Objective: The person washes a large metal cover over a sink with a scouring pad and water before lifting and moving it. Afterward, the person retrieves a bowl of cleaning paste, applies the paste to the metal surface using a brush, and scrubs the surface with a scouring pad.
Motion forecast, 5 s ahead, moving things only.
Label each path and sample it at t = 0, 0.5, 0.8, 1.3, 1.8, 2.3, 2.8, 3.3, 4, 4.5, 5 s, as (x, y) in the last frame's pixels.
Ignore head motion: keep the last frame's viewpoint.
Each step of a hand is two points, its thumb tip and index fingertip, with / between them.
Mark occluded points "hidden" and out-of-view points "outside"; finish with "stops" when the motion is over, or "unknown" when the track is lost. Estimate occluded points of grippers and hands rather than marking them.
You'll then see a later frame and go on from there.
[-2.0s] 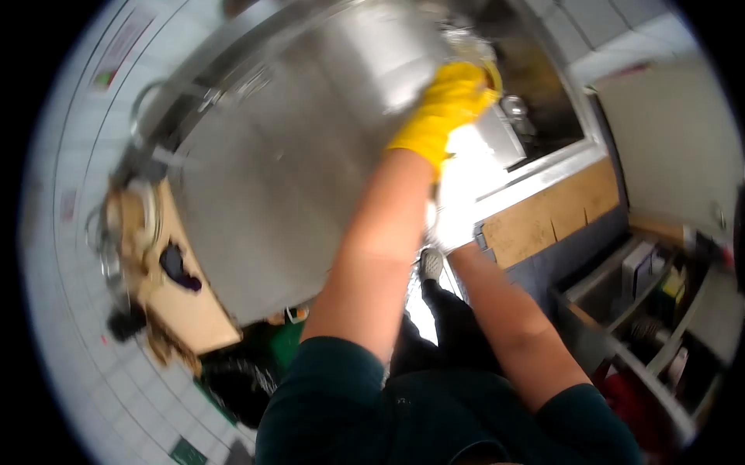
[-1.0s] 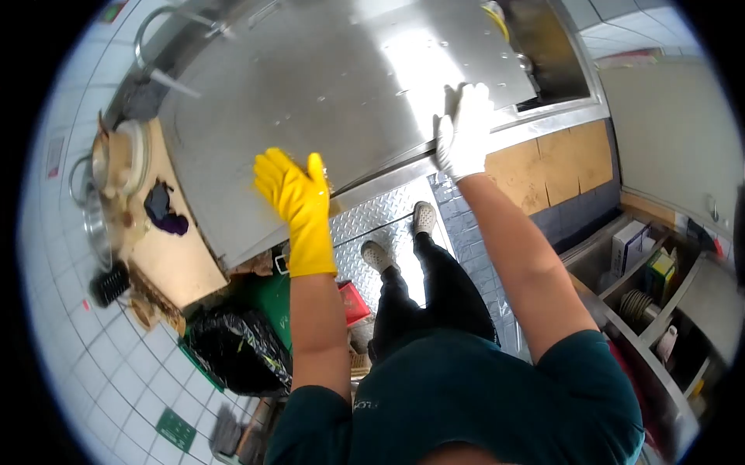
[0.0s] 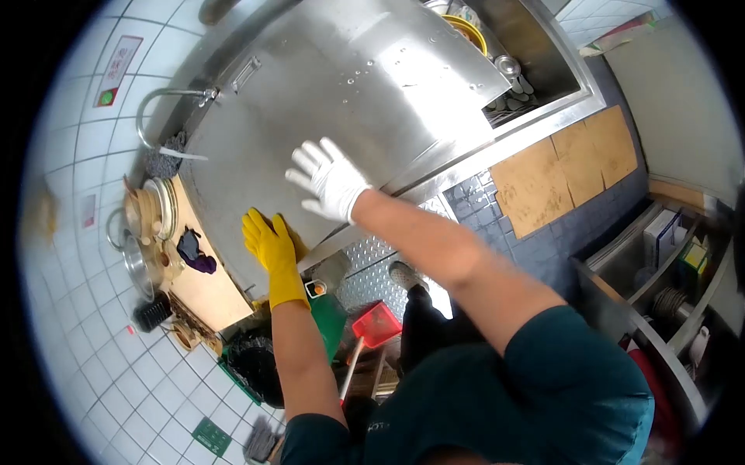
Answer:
large stainless steel cover: (332, 134) (315, 134) (332, 106) (304, 132) (285, 150) (287, 153) (279, 151) (269, 165) (271, 164) (262, 163) (280, 157)
left hand: (277, 217)/(252, 210) (276, 214)/(250, 208) (276, 215)/(250, 207) (275, 218)/(246, 214) (252, 246)/(232, 250) (243, 258)/(237, 262) (231, 265)/(238, 266) (224, 269)/(230, 269) (228, 270)/(233, 269) (226, 269)/(230, 268) (232, 266)/(235, 267)
right hand: (305, 198)/(292, 166) (444, 40)/(457, 13) (330, 162)/(319, 128) (463, 50)/(482, 23) (404, 111)/(419, 75) (437, 85)/(472, 43) (434, 96)/(471, 56) (422, 98)/(451, 62) (261, 195)/(247, 158) (283, 95)/(285, 58) (238, 238)/(216, 218)

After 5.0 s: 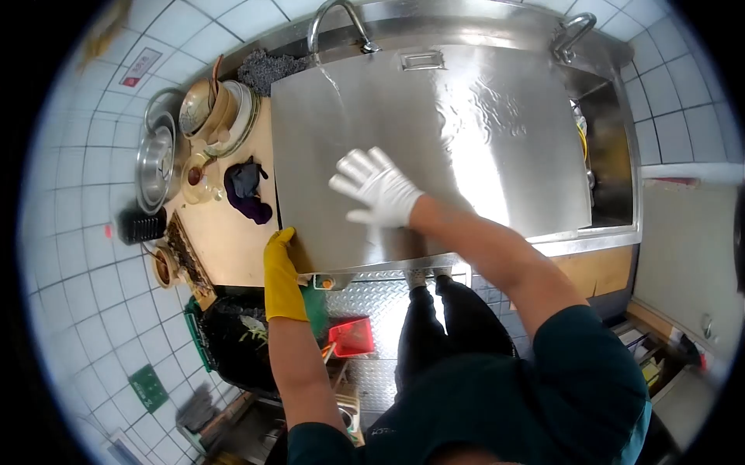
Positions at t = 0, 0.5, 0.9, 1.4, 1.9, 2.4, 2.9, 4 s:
large stainless steel cover: (425, 157) (418, 155) (414, 154) (411, 150) (427, 158) (459, 172) (492, 240) (668, 236)
left hand: (289, 228)/(290, 230) (293, 228)/(295, 228) (293, 228)/(295, 228) (295, 228)/(297, 228) (293, 228)/(295, 231) (291, 262)/(293, 251) (224, 345)/(232, 314) unknown
right hand: (354, 211)/(339, 176) (444, 67)/(458, 51) (361, 51)/(374, 48) (366, 43)/(378, 48) (572, 142)/(589, 139) (610, 169)/(607, 179) (641, 182)/(634, 194) (613, 202)/(615, 212)

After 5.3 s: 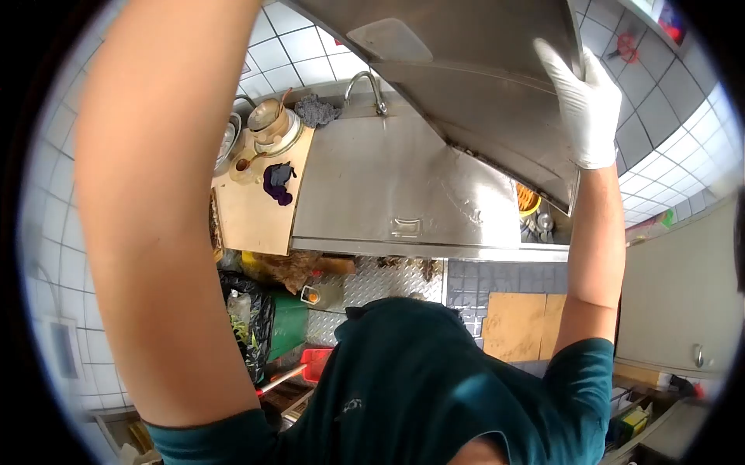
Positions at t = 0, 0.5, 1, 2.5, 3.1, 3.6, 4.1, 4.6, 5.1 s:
large stainless steel cover: hidden (486, 67) (493, 66) (479, 82) (420, 72) (202, 332) (185, 424) (196, 448) (214, 435)

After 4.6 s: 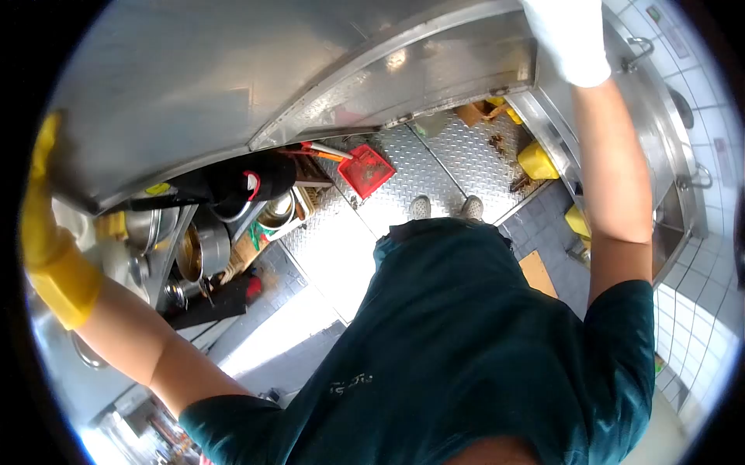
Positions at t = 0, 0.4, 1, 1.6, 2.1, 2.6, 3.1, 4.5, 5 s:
large stainless steel cover: (303, 81) (291, 119) (294, 203) (305, 208) (309, 176) (298, 148) (293, 153) (305, 138) (305, 138)
right hand: outside (404, 107)/(409, 56) (535, 187)/(545, 169) (548, 207)/(555, 197) (552, 210)/(560, 200) (575, 248)/(586, 236) (564, 296)/(573, 285) (582, 242)/(601, 240) (617, 185)/(633, 187)

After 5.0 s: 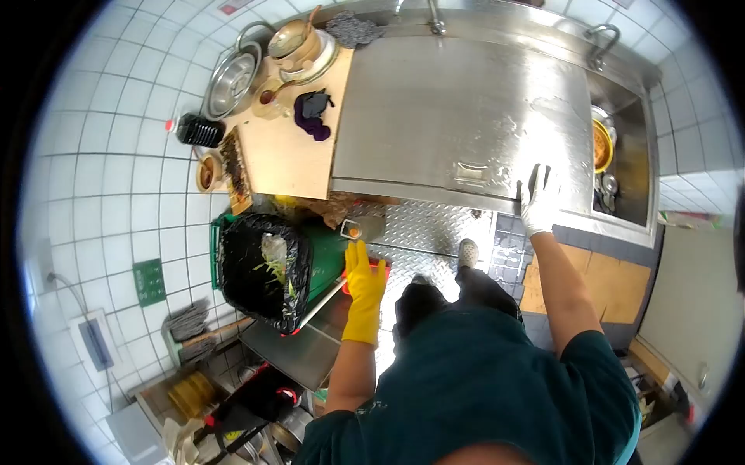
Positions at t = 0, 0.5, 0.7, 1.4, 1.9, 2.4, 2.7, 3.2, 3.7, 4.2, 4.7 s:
white bowl of cleaning paste: hidden hidden hidden hidden hidden hidden hidden (560, 86) (480, 136) (498, 133) (506, 135)
small brush with blue-tipped handle: hidden hidden hidden hidden hidden hidden hidden (541, 102) (463, 140) (474, 139) (460, 92)
left hand: (382, 263)/(360, 242) (362, 222)/(343, 202) (348, 195)/(331, 172) (431, 76)/(430, 26) unknown
right hand: (525, 184)/(543, 165) (520, 180)/(539, 162) (518, 181)/(538, 161) (520, 188)/(544, 171) (573, 251)/(602, 246) (575, 337)/(596, 343) (621, 283)/(643, 281) (615, 130)/(573, 107) (497, 153)/(500, 139) (510, 152)/(518, 131) (519, 156)/(528, 138)

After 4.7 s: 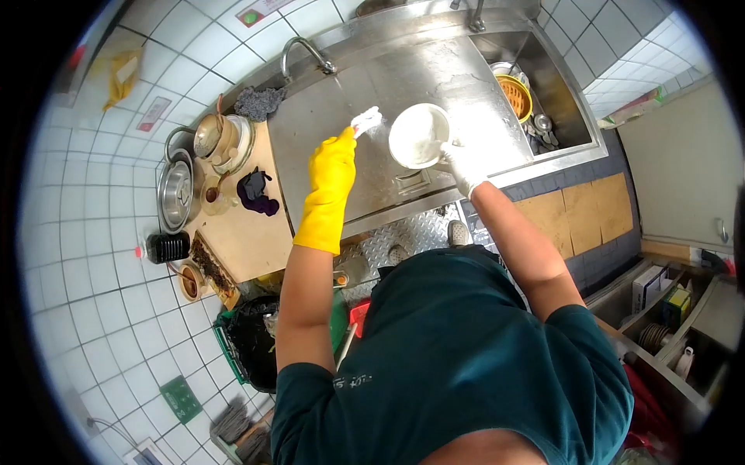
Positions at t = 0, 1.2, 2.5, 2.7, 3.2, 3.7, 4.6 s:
grey steel scouring pad: (258, 102) (258, 102) (258, 102) (258, 102) (258, 102) (265, 101) (365, 130)
left hand: (351, 140)/(351, 134) (346, 142)/(343, 134) (347, 241)/(325, 230) (337, 247)/(316, 239) (305, 169)/(282, 158) (270, 101)/(251, 96) (366, 116)/(347, 112)

